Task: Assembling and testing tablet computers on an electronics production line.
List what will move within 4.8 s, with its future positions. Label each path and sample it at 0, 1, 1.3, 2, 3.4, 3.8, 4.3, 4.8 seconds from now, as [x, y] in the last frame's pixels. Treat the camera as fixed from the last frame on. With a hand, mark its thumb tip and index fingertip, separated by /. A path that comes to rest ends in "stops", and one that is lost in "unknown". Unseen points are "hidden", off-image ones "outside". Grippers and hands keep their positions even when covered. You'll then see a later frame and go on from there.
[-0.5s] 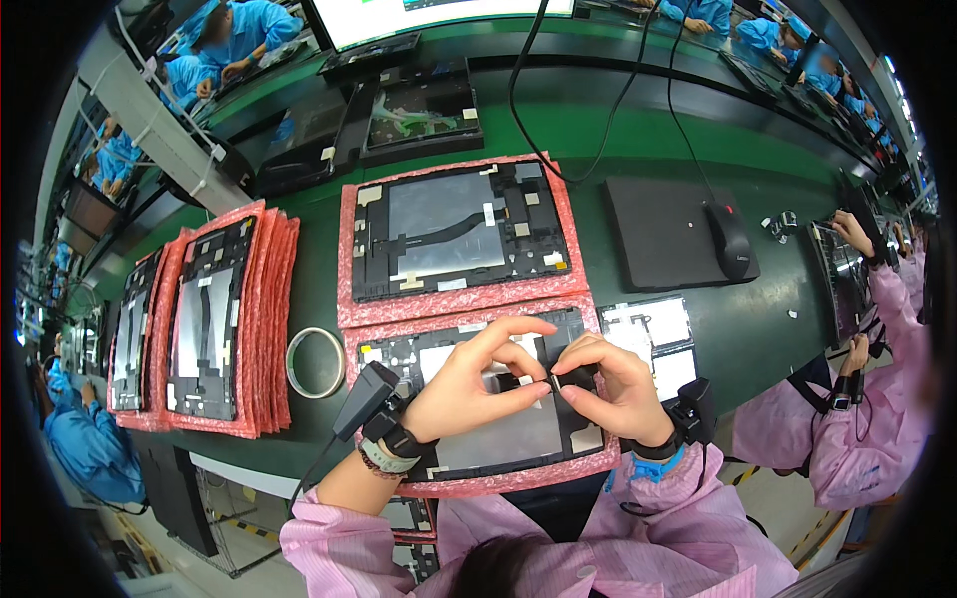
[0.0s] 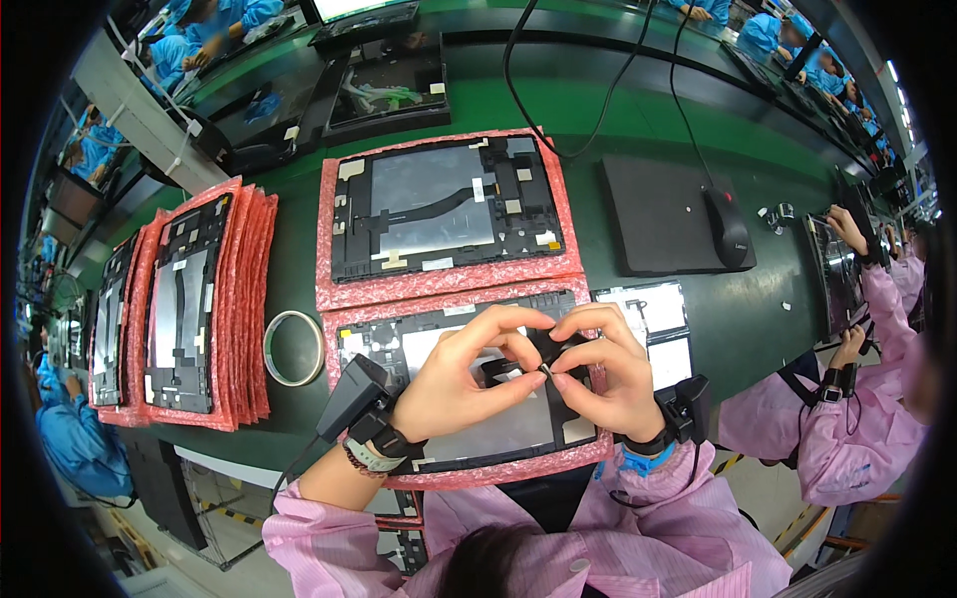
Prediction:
long black flex cable with white label: [499, 369] hidden hidden [496, 364] hidden [501, 362] [488, 377] [471, 371]
short black ribbon cable: [568, 359] [580, 348] [580, 349] [567, 350] hidden [571, 352] [593, 351] [548, 350]
left hand: [535, 384]/[545, 322] [536, 390]/[564, 356] [536, 390]/[564, 360] [535, 377]/[538, 301] [536, 379]/[559, 339] [532, 375]/[542, 310] [491, 384]/[522, 342] [404, 389]/[397, 344]
right hand: [557, 378]/[561, 361] [557, 379]/[563, 363] [558, 381]/[564, 362] [557, 383]/[563, 357] [557, 374]/[563, 363] [574, 355]/[577, 323] [619, 323]/[613, 301] [541, 340]/[529, 338]

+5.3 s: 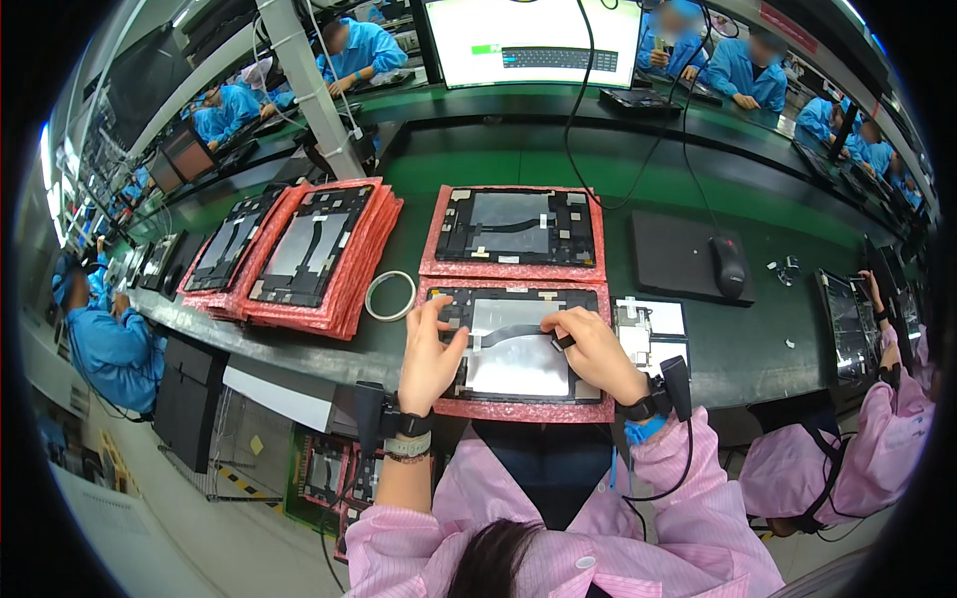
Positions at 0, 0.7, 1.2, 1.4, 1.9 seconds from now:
short black ribbon cable: [565, 339] [583, 330] stops
left hand: [465, 331]/[448, 300] [464, 333]/[458, 315] [463, 379]/[457, 349] [461, 376]/[458, 343] [464, 378]/[460, 339]
right hand: [574, 342]/[550, 327] [519, 360]/[504, 347] [519, 371]/[490, 345] [514, 371]/[485, 343] [515, 365]/[489, 335]

